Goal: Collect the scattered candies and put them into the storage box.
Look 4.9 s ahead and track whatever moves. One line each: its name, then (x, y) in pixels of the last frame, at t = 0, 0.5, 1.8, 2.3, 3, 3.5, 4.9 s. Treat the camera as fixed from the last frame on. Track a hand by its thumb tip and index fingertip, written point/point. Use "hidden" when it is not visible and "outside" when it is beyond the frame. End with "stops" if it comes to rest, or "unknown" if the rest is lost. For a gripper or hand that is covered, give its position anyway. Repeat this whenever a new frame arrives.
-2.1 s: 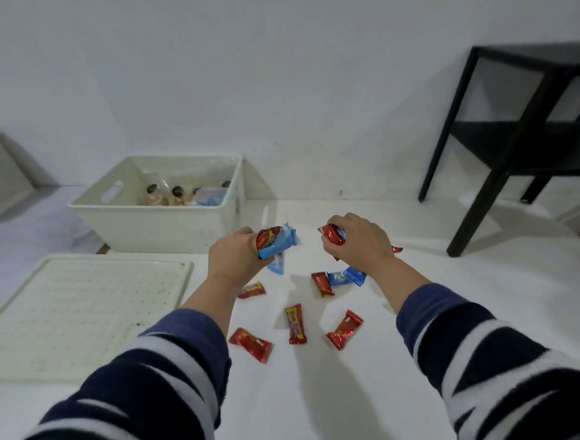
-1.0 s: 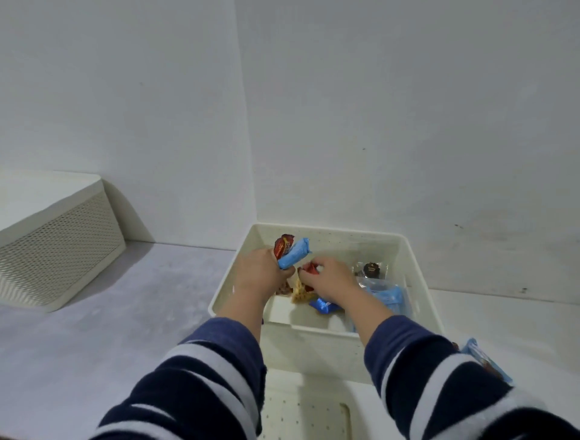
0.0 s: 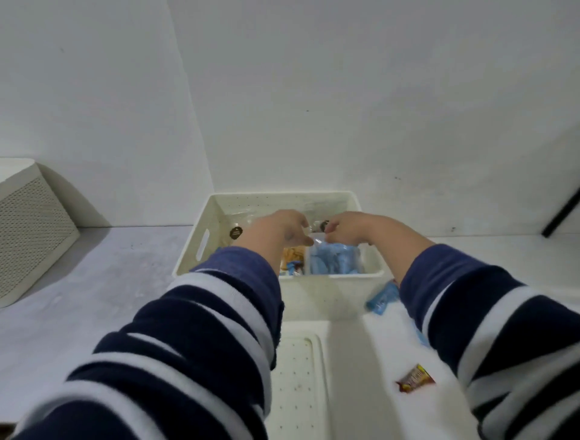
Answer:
bunch of light blue and red candies: (415, 372) (415, 372) (420, 376) (402, 337) (402, 343) (416, 359) (408, 370)
bunch of red and blue candies: (521, 373) (521, 373) (517, 367) (465, 348) (459, 333) (465, 335) (554, 356)
left hand: (314, 240)/(306, 223) (496, 297)/(468, 272) (486, 403)/(431, 352) (423, 311)/(406, 292) (420, 331)/(413, 320) (478, 395)/(436, 352) (449, 389)/(420, 365)
right hand: (326, 236)/(328, 233) (568, 319)/(554, 298) (516, 399)/(499, 346) (440, 306)/(426, 294) (450, 329)/(435, 310) (467, 370)/(448, 319) (542, 352)/(538, 355)

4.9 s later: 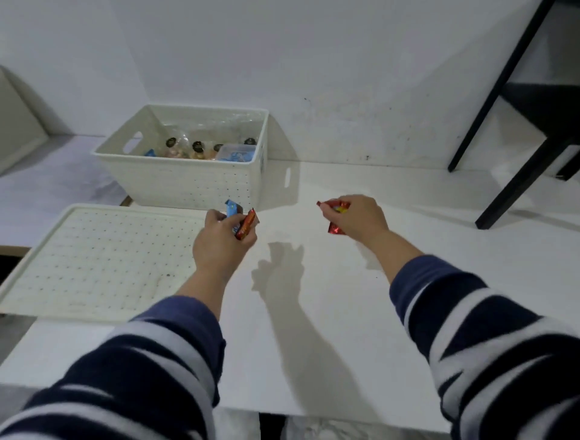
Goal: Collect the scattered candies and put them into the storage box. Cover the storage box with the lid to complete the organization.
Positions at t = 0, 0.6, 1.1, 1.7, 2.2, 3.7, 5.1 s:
bunch of light blue and red candies: (238, 220) (141, 137) (149, 122) (159, 164) hidden hidden hidden
bunch of red and blue candies: (337, 214) (233, 150) (172, 135) (184, 163) hidden hidden hidden
white perforated box lid: (113, 261) (113, 261) (113, 261) (113, 261) (113, 261) (91, 247) (190, 137)
left hand: (254, 226)/(245, 216) (159, 146)/(156, 135) (157, 126)/(160, 125) (165, 148)/(169, 143) (124, 162)/(129, 156) (34, 259)/(19, 234) (140, 129)/(131, 120)
right hand: (321, 206)/(329, 214) (209, 146)/(233, 155) (157, 124)/(166, 135) (175, 151)/(182, 153) (151, 163)/(166, 156) (146, 246)/(185, 228) (238, 133)/(256, 125)

